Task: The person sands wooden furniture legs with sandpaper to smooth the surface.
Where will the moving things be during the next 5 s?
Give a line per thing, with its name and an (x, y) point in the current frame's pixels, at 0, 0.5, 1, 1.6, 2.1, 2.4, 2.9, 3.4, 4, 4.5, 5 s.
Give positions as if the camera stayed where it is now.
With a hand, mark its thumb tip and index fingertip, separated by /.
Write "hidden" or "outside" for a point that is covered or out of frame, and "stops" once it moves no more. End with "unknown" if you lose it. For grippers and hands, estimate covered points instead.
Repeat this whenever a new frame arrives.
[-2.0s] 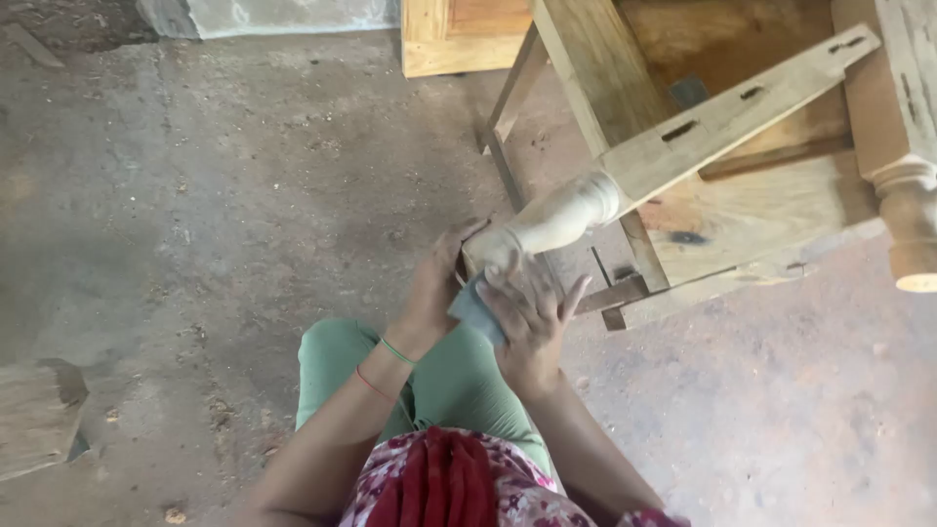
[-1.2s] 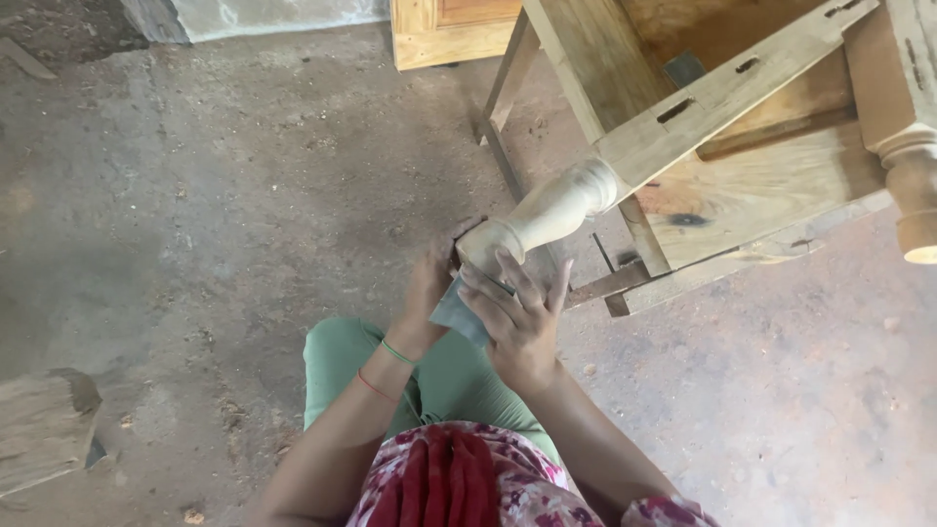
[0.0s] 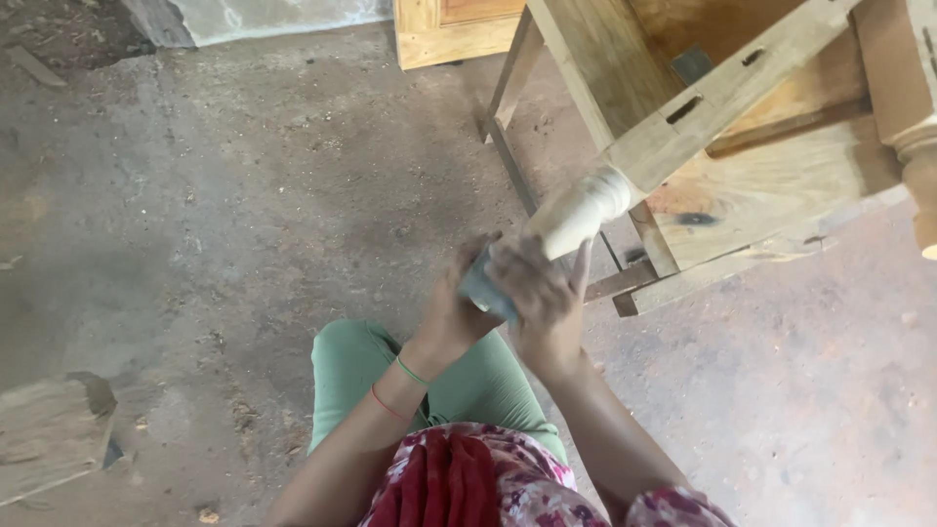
gray sandpaper piece: (489, 288) (496, 280) (506, 310) (508, 290) (505, 287) (510, 309) (471, 305) (462, 328) (517, 344) (541, 342) (552, 341)
left hand: (514, 305)/(497, 238) (508, 300)/(499, 234) (500, 291)/(495, 229) (499, 298)/(494, 225) (500, 306)/(491, 235) (509, 299)/(495, 232) (459, 240)/(484, 225) (450, 244)/(470, 231) (450, 234)/(471, 222) (514, 248)/(533, 201) (507, 266)/(502, 224)
right hand: (497, 280)/(489, 267) (502, 280)/(496, 260) (516, 304)/(506, 287) (529, 295)/(509, 270) (497, 282)/(503, 262) (492, 299)/(507, 281) (467, 305)/(471, 278) (445, 332)/(454, 302) (544, 336)/(509, 315) (543, 343)/(539, 326) (551, 342)/(550, 325)

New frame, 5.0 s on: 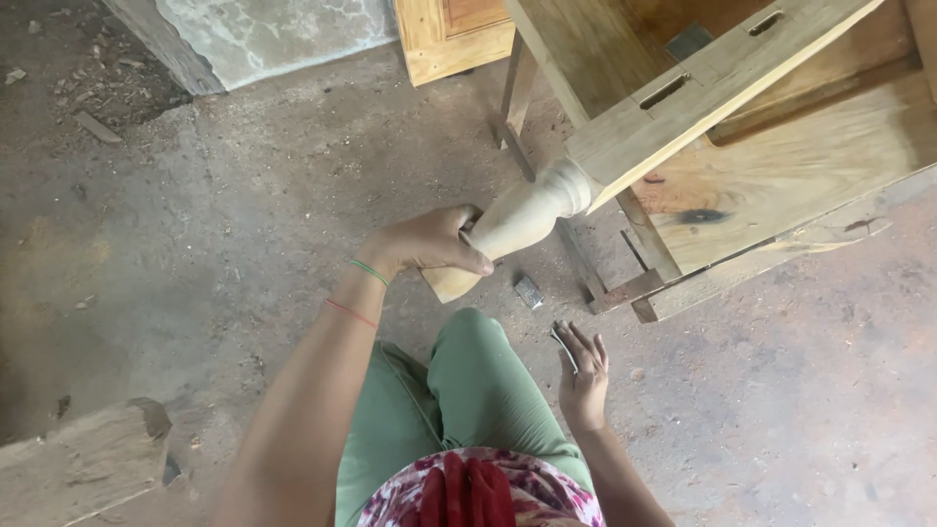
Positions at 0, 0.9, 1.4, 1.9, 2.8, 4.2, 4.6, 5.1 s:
turned wooden furniture leg: (625, 143) (635, 132) (635, 139) (627, 138) (624, 129) (634, 140) (637, 148) (643, 155)
gray sandpaper piece: (564, 348) (529, 339) (492, 245) (479, 224) (542, 294) (581, 319) (576, 328) (543, 324)
left hand: (488, 274)/(491, 231) (472, 211)/(481, 210) (485, 291)/(448, 226) (479, 291)/(448, 226) (481, 289)/(456, 230) (486, 286)/(459, 223) (486, 303)/(458, 234) (488, 321)/(470, 253)
right hand: (563, 349)/(560, 332) (524, 328)/(525, 312) (492, 249)/(489, 225) (481, 230)/(480, 205) (536, 300)/(540, 287) (581, 321)/(578, 320) (565, 326)/(578, 309) (524, 321)/(556, 314)

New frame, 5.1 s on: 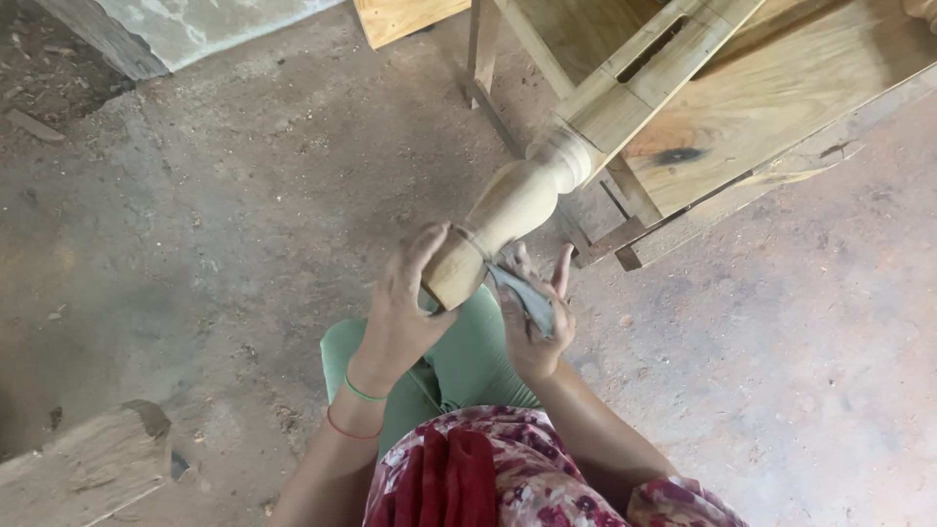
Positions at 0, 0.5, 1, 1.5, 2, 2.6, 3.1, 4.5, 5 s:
turned wooden furniture leg: (612, 110) (599, 111) (600, 111) (589, 110) (597, 106) (605, 109) (610, 102) (596, 97) (601, 114)
gray sandpaper piece: (524, 297) (480, 256) (501, 266) (505, 293) (489, 289) (495, 254) (478, 258) (488, 247) (532, 248)
left hand: (467, 301)/(441, 232) (475, 291)/(425, 227) (481, 289)/(435, 224) (476, 291)/(421, 225) (489, 297)/(434, 230) (495, 292)/(440, 231) (497, 294)/(450, 232) (520, 284)/(456, 220) (515, 308)/(457, 229)
right hand: (505, 297)/(538, 286) (471, 247)/(473, 229) (491, 255)/(490, 236) (498, 287)/(507, 277) (487, 287)/(474, 262) (488, 239)/(473, 241) (468, 253)/(457, 245) (502, 233)/(491, 217) (540, 222)/(539, 201)

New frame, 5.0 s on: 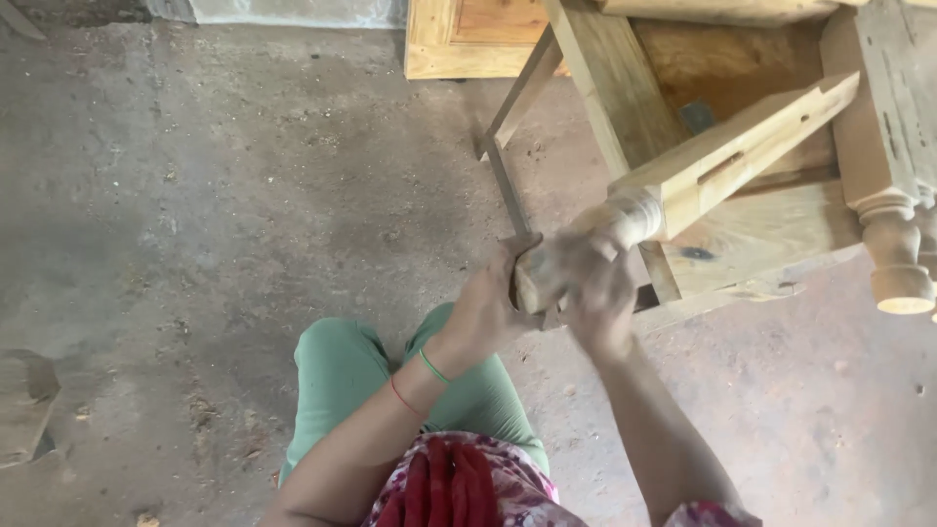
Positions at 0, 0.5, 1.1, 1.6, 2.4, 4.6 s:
gray sandpaper piece: (555, 278) (553, 280) (552, 270) (529, 276) (555, 279) (544, 275)
left hand: (554, 319)/(530, 236) (530, 296)/(534, 234) (532, 311)/(519, 236) (529, 312)/(517, 236) (528, 310)/(515, 237) (526, 297)/(515, 226)
right hand: (571, 258)/(572, 241) (515, 308)/(513, 297) (550, 282)/(543, 265) (528, 276)/(517, 275) (556, 282)/(552, 262) (565, 277)/(563, 246)

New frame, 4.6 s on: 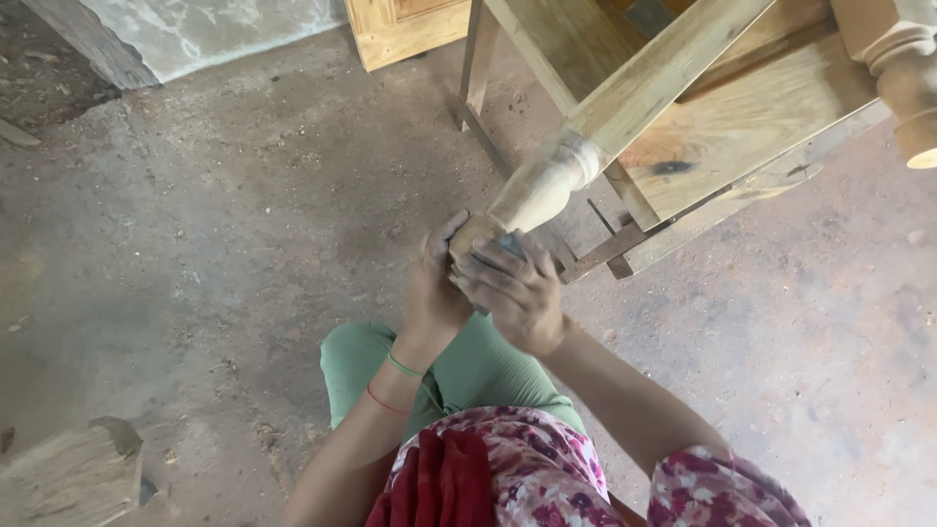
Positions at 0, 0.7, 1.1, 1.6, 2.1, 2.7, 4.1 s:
gray sandpaper piece: (501, 259) (494, 238) (486, 253) (479, 254) (479, 247) (549, 274) (488, 272)
left hand: (496, 284)/(462, 216) (486, 263)/(463, 219) (514, 279)/(466, 218) (519, 284)/(467, 222) (521, 284)/(476, 226) (511, 283)/(465, 216) (498, 271)/(470, 203)
right hand: (523, 255)/(511, 223) (489, 240)/(476, 245) (482, 229)/(476, 231) (487, 251)/(472, 266) (486, 237)/(473, 253) (545, 267)/(542, 253) (497, 263)/(477, 244)

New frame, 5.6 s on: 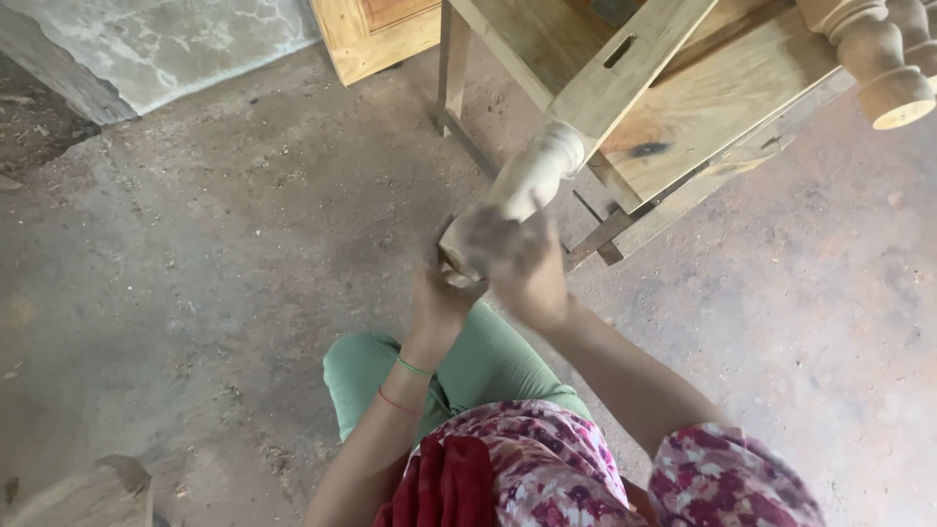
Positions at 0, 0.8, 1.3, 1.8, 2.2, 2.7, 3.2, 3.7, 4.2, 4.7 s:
turned wooden furniture leg: (597, 101) (593, 102) (590, 102) (598, 110) (597, 113) (595, 114) (589, 110) (596, 110) (612, 82) (699, 47)
gray sandpaper piece: (485, 246) (563, 296) (529, 299) (518, 236) (511, 230) (516, 256) (536, 219) (507, 236) (582, 286) (646, 311)
left hand: (492, 272)/(451, 214) (485, 286)/(435, 231) (496, 274)/(475, 222) (494, 277)/(474, 217) (495, 275)/(475, 216) (493, 277)/(477, 220) (492, 273)/(473, 214) (491, 274)/(473, 214) (514, 283)/(483, 212) (659, 246)/(633, 166)
right hand: (475, 258)/(460, 252) (587, 279)/(569, 269) (545, 288)/(537, 282) (495, 242)/(532, 223) (487, 236)/(536, 222) (492, 246)/(522, 235) (518, 216)/(530, 216) (519, 221)/(531, 217) (593, 274)/(582, 267) (672, 315)/(648, 294)

